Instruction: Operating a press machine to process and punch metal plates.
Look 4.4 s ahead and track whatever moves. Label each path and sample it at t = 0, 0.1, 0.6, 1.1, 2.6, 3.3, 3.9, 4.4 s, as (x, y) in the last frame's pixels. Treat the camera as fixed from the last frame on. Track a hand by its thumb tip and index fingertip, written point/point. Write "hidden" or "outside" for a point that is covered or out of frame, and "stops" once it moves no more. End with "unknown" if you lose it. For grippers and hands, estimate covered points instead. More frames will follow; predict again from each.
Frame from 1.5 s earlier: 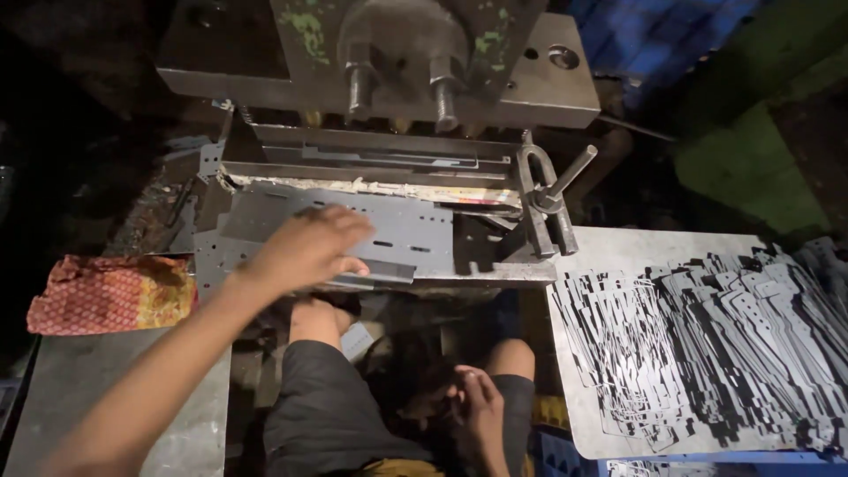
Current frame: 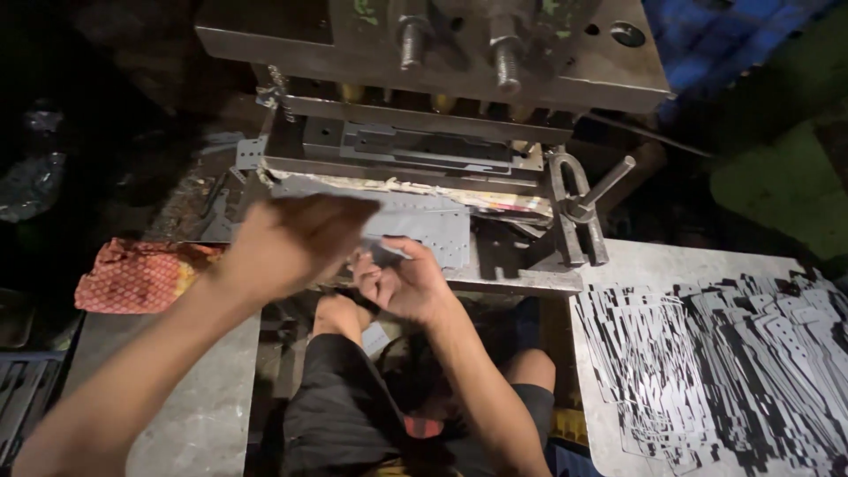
gray cut-out metal plate: (431, 150) (431, 150) (431, 150) (431, 150) (431, 150) (431, 150) (431, 150) (559, 309)
gray perforated metal plate: (347, 232) (326, 220) (142, 332) (153, 316) (217, 284) (202, 285) (209, 282) (370, 189)
left hand: (346, 228)/(362, 211) (278, 240)/(285, 234) (113, 372)/(101, 379) (131, 358)/(113, 360) (206, 330)/(189, 313) (191, 335)/(176, 321) (204, 330)/(188, 314) (358, 209)/(349, 208)
right hand: (387, 240)/(357, 249) (390, 239)/(361, 245) (367, 258)/(343, 267) (340, 262)/(348, 195) (372, 270)/(360, 182) (369, 256)/(375, 196) (414, 177)/(411, 163) (598, 352)/(574, 345)

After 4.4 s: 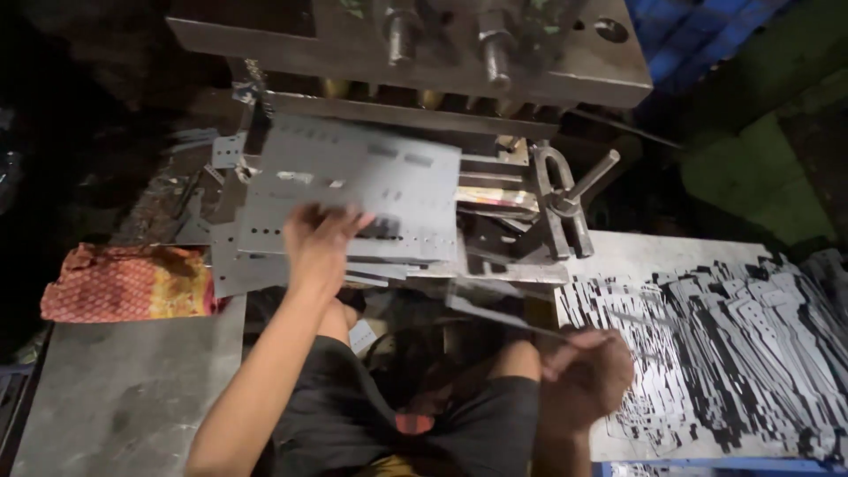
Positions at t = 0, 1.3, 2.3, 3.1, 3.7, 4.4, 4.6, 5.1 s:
gray cut-out metal plate: (550, 305) (695, 339) hidden hidden hidden hidden hidden hidden
gray perforated metal plate: (355, 189) (409, 140) (373, 173) (428, 326) (434, 233) stops
left hand: (344, 210)/(333, 210) (386, 238)/(382, 228) (358, 209)/(366, 216) (361, 345)/(377, 327) (406, 244)/(409, 222) stops
right hand: (588, 346)/(565, 340) (734, 386)/(711, 372) (467, 369)/(458, 367) (468, 284)/(454, 277) (466, 214)/(456, 204) stops

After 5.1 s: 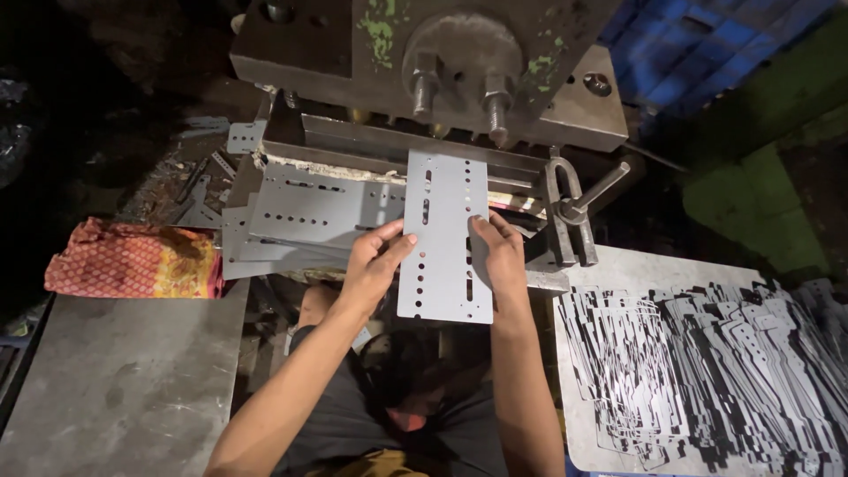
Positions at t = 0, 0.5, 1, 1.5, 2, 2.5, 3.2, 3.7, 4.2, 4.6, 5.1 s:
gray perforated metal plate: (447, 236) (443, 238) (410, 171) (430, 141) (428, 144) (431, 146) (422, 144) (425, 144) stops
left hand: (414, 238)/(420, 224) (410, 240)/(415, 229) (351, 228)/(361, 213) (389, 146)/(399, 159) (394, 148)/(400, 161) (397, 148)/(404, 161) (393, 148)/(403, 158) (398, 150)/(407, 161) stops
right hand: (477, 219)/(466, 210) (475, 222)/(463, 215) (440, 196)/(423, 191) (458, 252)/(439, 256) (465, 358)/(451, 360) (450, 375)/(439, 377) stops

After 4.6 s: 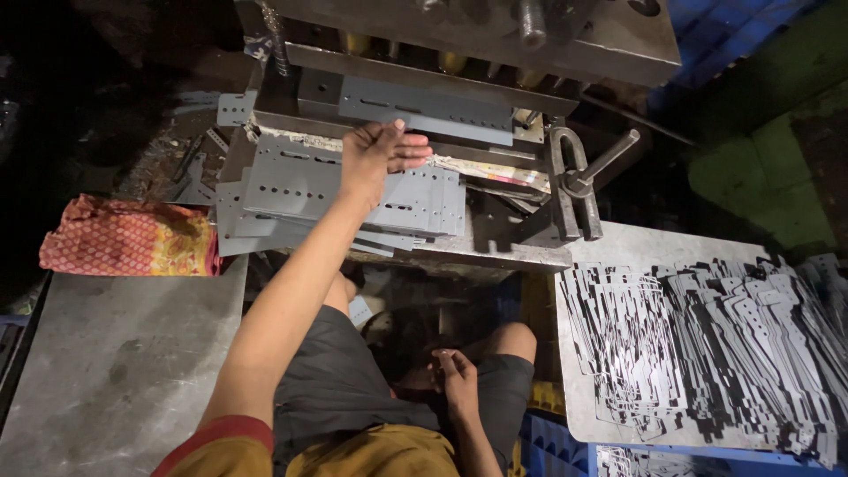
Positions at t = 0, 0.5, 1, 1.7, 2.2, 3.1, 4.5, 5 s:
gray perforated metal plate: (427, 111) (427, 110) (426, 112) (365, 282) (400, 137) (426, 112) (423, 118) (424, 119)
left hand: (400, 119)/(407, 135) (397, 119)/(404, 134) (400, 121)/(408, 133) (338, 208)/(346, 220) (333, 181)/(350, 167) (412, 121)/(420, 136) stops
right hand: (443, 352)/(433, 354) (443, 352)/(434, 354) (443, 352)/(433, 355) (483, 308)/(439, 305) (461, 168)/(439, 180) (465, 348)/(449, 352) (439, 348)/(425, 353) (439, 348)/(424, 356)

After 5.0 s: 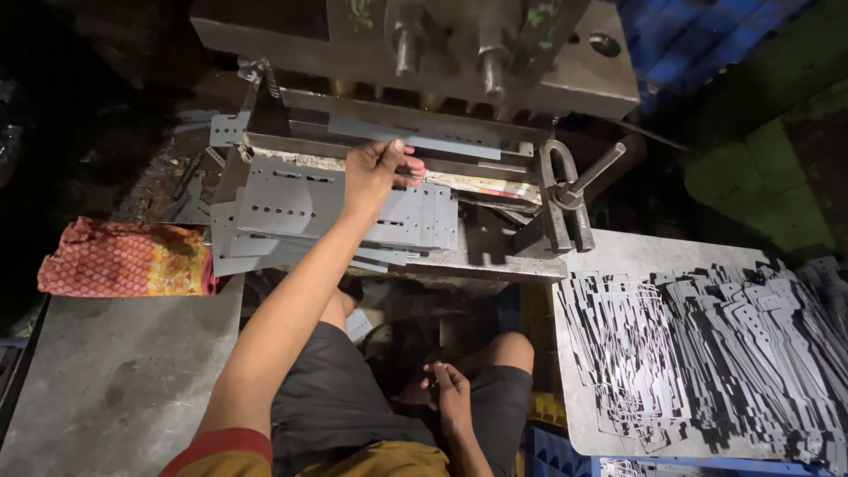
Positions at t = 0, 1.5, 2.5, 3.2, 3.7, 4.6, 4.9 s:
gray perforated metal plate: (415, 136) (417, 261) (439, 322) (456, 312) (591, 334) (642, 352) (642, 352)
gray perforated metal plate: (339, 205) (339, 205) (339, 205) (339, 205) (339, 205) (322, 204) (293, 132)
left hand: (400, 140)/(411, 151) (381, 285)/(396, 294) (402, 345)/(413, 354) (407, 334)/(418, 344) (380, 305)/(387, 307) (330, 231)/(350, 205) (287, 195)/(294, 190)
right hand: (441, 362)/(426, 370) (474, 351)/(453, 354) (519, 366)/(508, 356) (525, 363)/(513, 350) (661, 413)/(648, 397) (409, 382)/(408, 364) (406, 383)/(405, 372)

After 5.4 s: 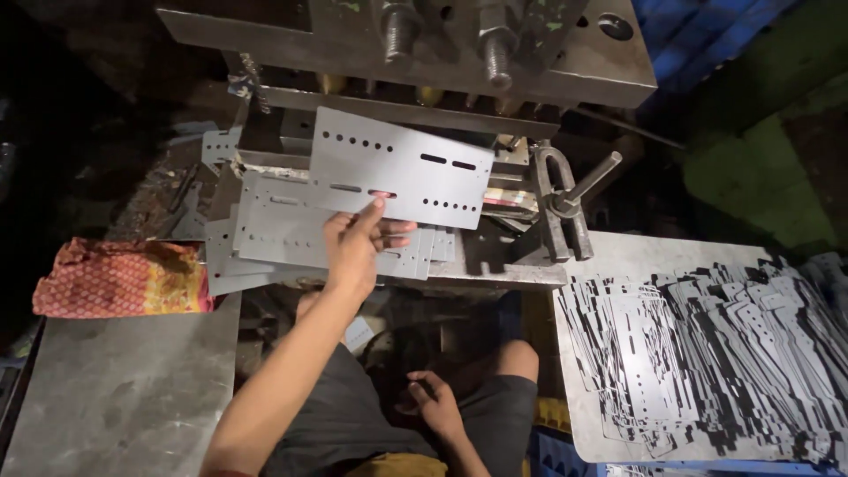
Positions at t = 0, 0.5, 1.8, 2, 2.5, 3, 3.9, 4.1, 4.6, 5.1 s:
gray perforated metal plate: (400, 170) (405, 150) (411, 144) (411, 144) (411, 144) (411, 144) (449, 366) (442, 356) (341, 205) (389, 151)
gray perforated metal plate: (334, 228) (334, 228) (334, 228) (334, 228) (322, 208) (268, 254) (416, 139) (416, 139) (433, 177) (415, 365)
left hand: (379, 197)/(384, 205) (385, 150)/(394, 168) (399, 170)/(406, 183) (381, 286)/(375, 220) (267, 237)/(276, 206) (247, 298)/(255, 294) (444, 276)/(465, 297) (407, 322)/(442, 310) (337, 234)/(341, 197) (376, 155)/(395, 167)
right hand: (413, 384)/(407, 378) (412, 385)/(408, 380) (412, 387)/(406, 383) (413, 388)/(408, 384) (413, 379)/(406, 373) (443, 158)/(426, 162) (517, 365)/(494, 346) (492, 319)/(475, 314) (484, 203)/(478, 215) (491, 367)/(477, 377)

